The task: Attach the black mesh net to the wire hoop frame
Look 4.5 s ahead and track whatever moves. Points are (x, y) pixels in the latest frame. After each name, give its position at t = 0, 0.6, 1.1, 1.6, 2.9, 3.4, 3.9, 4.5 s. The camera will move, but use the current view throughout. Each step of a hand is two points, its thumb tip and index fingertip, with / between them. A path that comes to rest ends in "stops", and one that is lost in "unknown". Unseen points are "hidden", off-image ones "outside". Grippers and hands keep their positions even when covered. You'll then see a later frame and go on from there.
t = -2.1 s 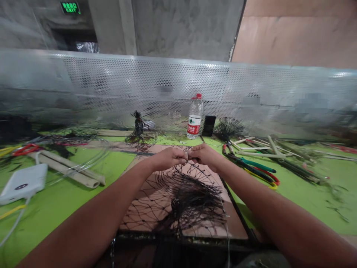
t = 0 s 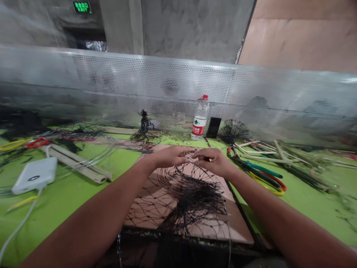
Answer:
silver wire hoop: (226, 211) (226, 213) (230, 213) (233, 211) (231, 213) (241, 212) (230, 199) (251, 198)
left hand: (188, 162)/(197, 151) (187, 161)/(195, 150) (189, 166)/(192, 164) (189, 161)/(191, 165) (193, 166)/(193, 169) (195, 156)/(184, 161) (188, 146)/(181, 153) (190, 145)/(184, 153)
right hand: (196, 162)/(193, 159) (192, 161)/(193, 164) (186, 167)/(188, 171) (201, 147)/(200, 145) (202, 142)/(203, 147) (205, 151)/(203, 137) (192, 159)/(192, 151) unknown

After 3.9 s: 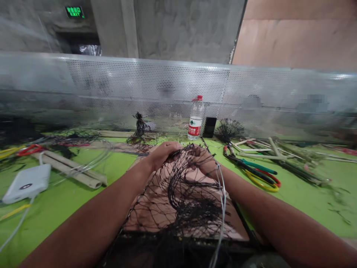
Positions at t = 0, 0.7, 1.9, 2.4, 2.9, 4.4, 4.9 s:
black mesh net: (185, 197) (189, 196) (196, 195) (196, 196) (197, 196) (187, 198) (187, 200)
silver wire hoop: (224, 198) (244, 195) (263, 194) (264, 197) (268, 199) (229, 206) (232, 206)
left hand: (182, 147)/(176, 154) (185, 146)/(179, 154) (185, 144)/(179, 153) (187, 146)/(182, 155) (188, 146)/(181, 156) (185, 157)/(175, 161) (187, 154)/(176, 159)

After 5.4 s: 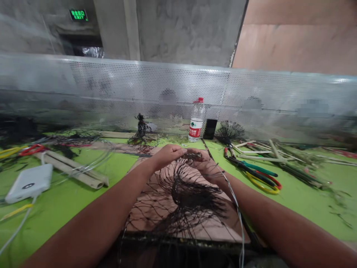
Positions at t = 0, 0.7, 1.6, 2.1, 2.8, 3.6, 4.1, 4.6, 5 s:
black mesh net: (189, 196) (187, 195) (187, 196) (185, 197) (186, 199) (184, 201) (183, 206) (185, 206) (187, 202)
silver wire hoop: (235, 202) (228, 197) (228, 199) (228, 200) (230, 203) (226, 202) (225, 203) (229, 205) (232, 207)
left hand: (187, 151)/(180, 158) (181, 148)/(177, 158) (181, 150)/(183, 139) (181, 149)/(185, 138) (183, 148)/(183, 151) (183, 153)/(184, 155) (184, 156)/(185, 158) (190, 159)/(194, 157) (188, 154)/(190, 156)
right hand: (192, 162)/(190, 154) (199, 153)/(201, 150) (191, 166)/(189, 164) (195, 152)/(198, 154) (198, 149)/(198, 151) (192, 154)/(193, 154) (194, 157)/(193, 157) (189, 159)/(188, 159) (200, 147)/(196, 146)

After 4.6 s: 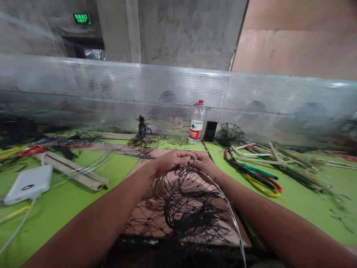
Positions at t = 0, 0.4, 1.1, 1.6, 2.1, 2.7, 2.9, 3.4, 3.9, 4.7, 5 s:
black mesh net: (186, 208) (188, 205) (188, 204) (189, 196) (191, 193) (191, 194) (192, 193) (192, 197) (192, 197) (191, 197) (192, 200)
silver wire hoop: (230, 208) (233, 210) (234, 210) (235, 201) (244, 197) (246, 198) (246, 198) (247, 203) (247, 204) (238, 208) (235, 210)
left hand: (191, 161)/(195, 159) (189, 157)/(191, 158) (186, 169)/(189, 163) (181, 156)/(180, 158) (181, 151)/(183, 147) (181, 151)/(184, 147) (181, 151)/(184, 147) (185, 156)/(189, 151) (186, 157)/(191, 152) (184, 160)/(194, 156) (188, 163)/(193, 161)
right hand: (190, 161)/(189, 162) (201, 149)/(197, 148) (196, 157)/(192, 159) (197, 155)/(199, 161) (193, 164)/(193, 162) (196, 157)/(194, 152) (194, 164)/(191, 161) (194, 161)/(192, 162) (192, 159)/(194, 164) (202, 149)/(200, 150) (195, 161)/(194, 160)

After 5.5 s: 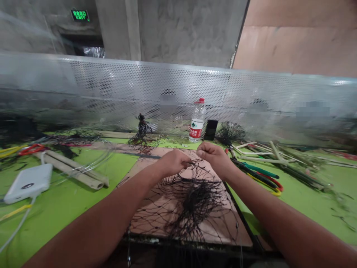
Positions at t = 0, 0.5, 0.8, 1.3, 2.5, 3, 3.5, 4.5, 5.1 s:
black mesh net: (192, 201) (194, 202) (193, 203) (194, 200) (190, 199) (188, 195) (187, 195) (187, 200) (190, 204)
silver wire hoop: (235, 212) (240, 214) (239, 215) (242, 214) (233, 204) (238, 199) (226, 197) (231, 202) (234, 213)
left hand: (188, 166)/(185, 170) (195, 161)/(193, 171) (197, 170)/(191, 171) (197, 166)/(189, 172) (188, 152)/(182, 159) (187, 150)/(183, 158) (183, 151)/(182, 154) (188, 157)/(182, 163) (193, 170)/(190, 172)
right hand: (197, 152)/(200, 156) (201, 145)/(200, 150) (202, 144)/(203, 147) (203, 146)/(204, 148) (203, 155)/(200, 147) (194, 159)/(192, 158) (197, 151)/(197, 152) (212, 145)/(204, 151) (200, 156)/(195, 149)

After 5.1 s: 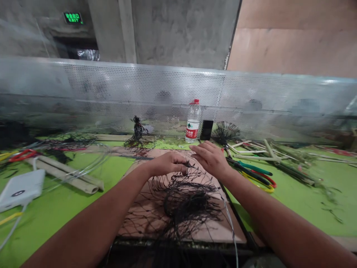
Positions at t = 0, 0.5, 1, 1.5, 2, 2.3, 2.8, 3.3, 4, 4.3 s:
silver wire hoop: (228, 211) (227, 210) (226, 210) (227, 205) (227, 210) (229, 211) (235, 205) (238, 203) stops
left hand: (187, 170)/(185, 173) (188, 171)/(188, 161) (187, 172)/(187, 160) (182, 153)/(187, 157) (188, 162)/(181, 173) (188, 170)/(184, 170) (185, 169)/(185, 164) (186, 167)/(187, 160) stops
right hand: (194, 156)/(189, 150) (187, 159)/(190, 166) (188, 160)/(191, 167) (191, 157)/(192, 163) (192, 155)/(189, 144) (194, 154)/(192, 156) (192, 152)/(195, 157) (193, 151)/(193, 154) stops

